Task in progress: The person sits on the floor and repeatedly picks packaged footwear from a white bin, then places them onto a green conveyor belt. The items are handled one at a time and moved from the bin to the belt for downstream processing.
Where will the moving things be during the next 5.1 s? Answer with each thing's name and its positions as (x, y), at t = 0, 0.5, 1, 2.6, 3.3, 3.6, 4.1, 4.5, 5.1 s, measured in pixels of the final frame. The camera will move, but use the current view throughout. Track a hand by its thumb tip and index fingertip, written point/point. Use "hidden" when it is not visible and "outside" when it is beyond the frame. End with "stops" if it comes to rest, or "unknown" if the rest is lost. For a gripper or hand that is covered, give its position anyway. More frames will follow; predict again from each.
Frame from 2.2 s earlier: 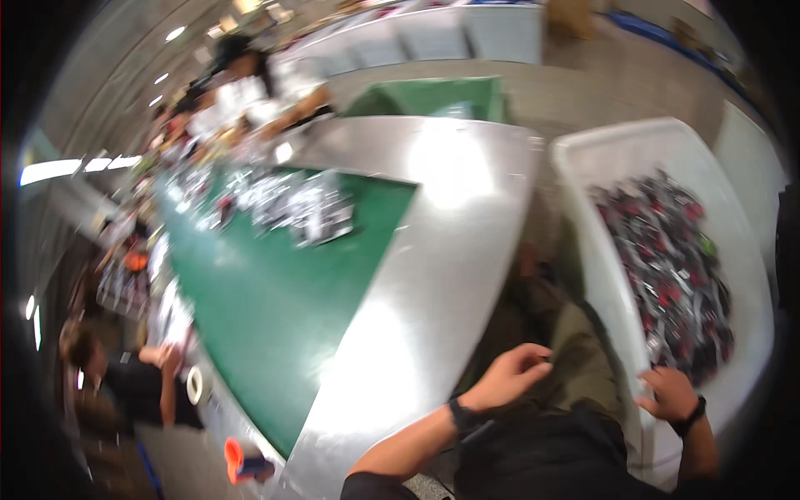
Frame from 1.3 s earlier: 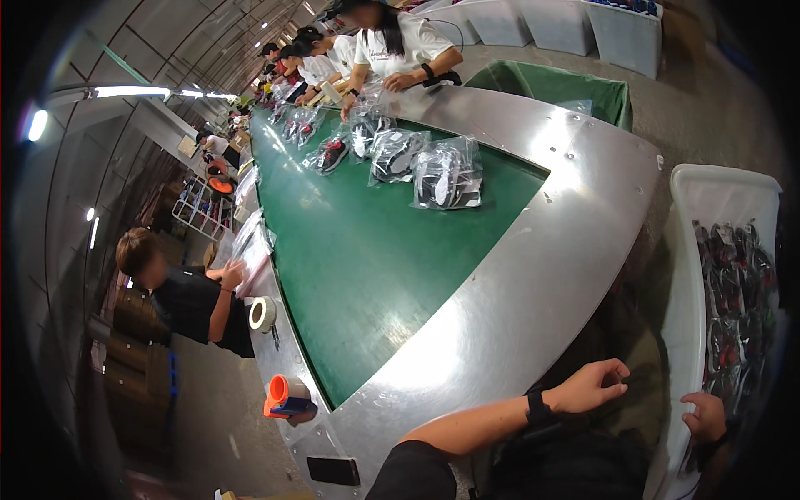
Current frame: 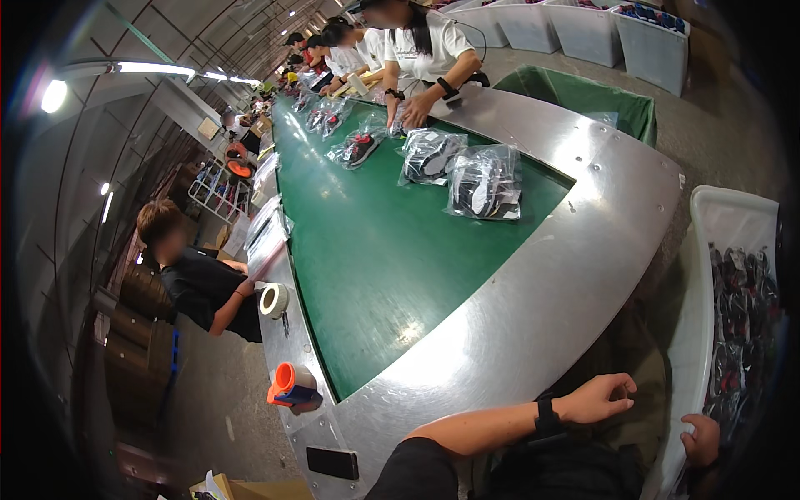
bagged pair of black and red shoes: (484, 182) (484, 182) (484, 182) (484, 182) (515, 199) (521, 199) (523, 200) (533, 220) (532, 336)
left hand: (629, 403)/(631, 391) (628, 403)/(630, 390) (629, 402)/(630, 389) (623, 398)/(625, 385) (483, 202)/(460, 197) (487, 220)/(472, 196) (496, 203)/(481, 196) (498, 246)/(476, 189) (473, 343)/(449, 301)

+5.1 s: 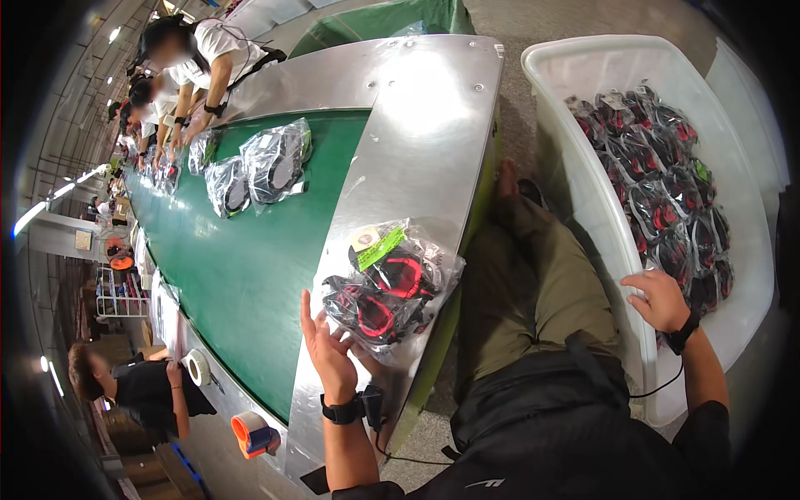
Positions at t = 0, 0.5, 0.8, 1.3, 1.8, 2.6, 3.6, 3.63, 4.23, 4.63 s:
bagged pair of black and red shoes: (390, 287) (581, 283) (686, 327) (718, 331) (674, 346) (674, 330) stops
bagged pair of black and red shoes: (276, 161) (276, 161) (276, 161) (276, 161) (276, 161) (276, 161) (376, 222) (378, 225) (466, 238) (583, 261)
left hand: (346, 319)/(309, 291) (514, 303)/(478, 246) (612, 322)/(610, 296) (585, 306)/(594, 292) (505, 267)/(514, 254) (388, 228)/(385, 210) (336, 241)/(314, 227) (332, 246)/(317, 233) (426, 256)/(408, 208) (555, 260)/(545, 224)
right hand: (634, 301)/(628, 285) (596, 354)/(599, 303) (631, 369)/(650, 324) (694, 370)/(706, 345) (660, 355)/(663, 334) (647, 354)/(644, 341) (680, 292)/(680, 284) (679, 291)/(679, 282) (626, 313)/(624, 277) (592, 345)/(613, 279)

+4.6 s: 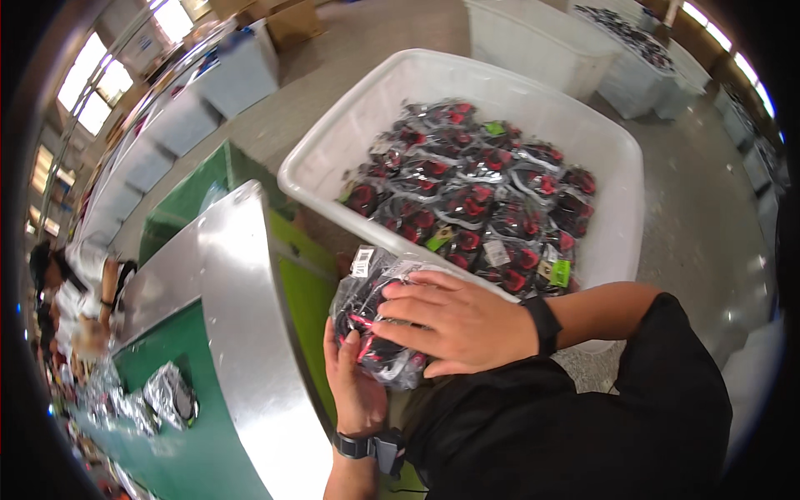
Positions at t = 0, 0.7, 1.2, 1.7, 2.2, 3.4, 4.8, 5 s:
bagged pair of black and red shoes: (381, 319) (557, 195) (566, 243) stops
bagged pair of black and red shoes: (170, 395) (170, 395) (170, 395) (170, 395) (187, 389) (266, 403) (573, 184) (576, 196)
left hand: (353, 337)/(343, 311) (412, 317)/(408, 292) (355, 357)/(353, 336) (281, 378)/(279, 364) (194, 398)/(179, 405) (244, 422)/(224, 412) (377, 338)/(364, 314) (352, 354)/(344, 334)
right hand: (430, 372)/(383, 327) (582, 224)/(577, 194) (592, 260)/(592, 246) (561, 228)/(558, 219) (542, 223)/(541, 215) (456, 274)/(440, 262) (596, 212)/(585, 187) (597, 243)/(590, 223)

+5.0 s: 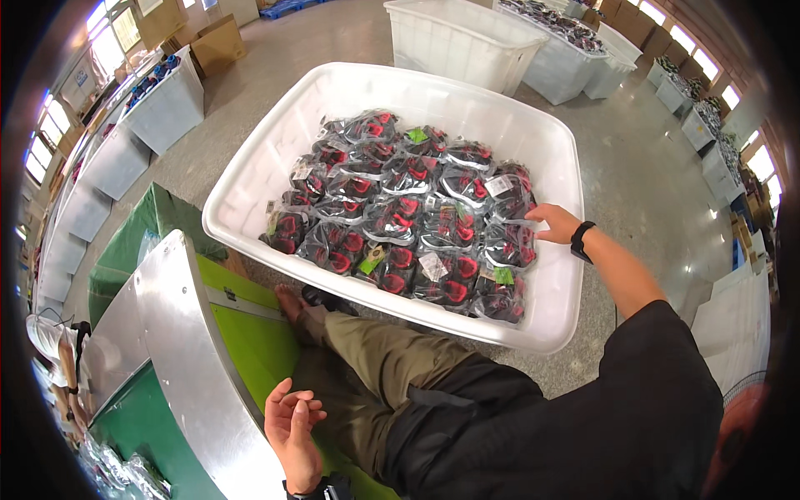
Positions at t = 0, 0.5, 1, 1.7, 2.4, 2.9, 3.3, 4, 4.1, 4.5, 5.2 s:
bagged pair of black and red shoes: (146, 476) (146, 476) (146, 476) (146, 476) (146, 476) (158, 472) (163, 466) (171, 465) (171, 465) (162, 458) (173, 458)
left hand: (300, 402)/(289, 382) (277, 428)/(273, 416) (252, 445)/(249, 437) (250, 439)/(250, 434) (237, 446)/(238, 438) (171, 473)/(170, 476) (175, 471)/(166, 479) (196, 478)/(200, 474) (199, 485)/(204, 478) (186, 485)/(180, 486) (204, 473)/(188, 471)
right hand: (538, 238)/(528, 219) (508, 218)/(501, 206) (516, 213)/(506, 185) (498, 214)/(503, 195) (440, 237)/(421, 225) (423, 293)/(394, 281) (428, 302)/(403, 287) (429, 313)/(407, 303) (423, 316)/(400, 306) (413, 322)/(389, 312) (394, 328)/(362, 319)

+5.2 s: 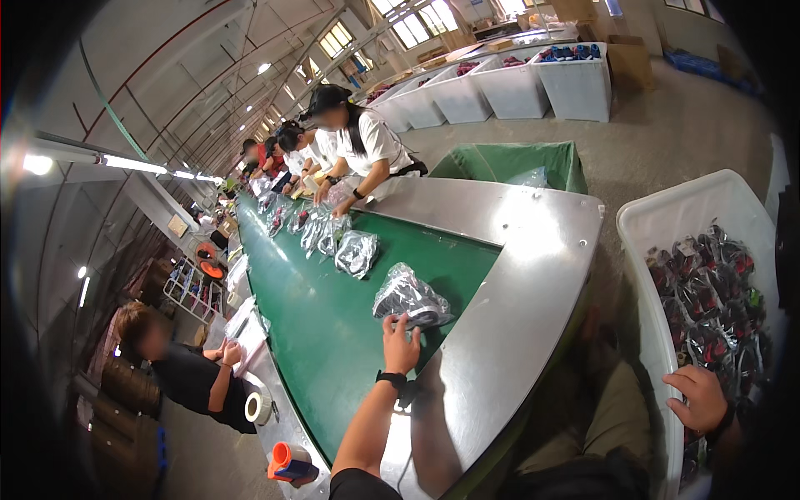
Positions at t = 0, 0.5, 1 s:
bagged pair of black and red shoes: (411, 299) (412, 334) (411, 348)
left hand: (417, 331)/(406, 315) (383, 352)/(399, 351) (375, 346)/(396, 340)

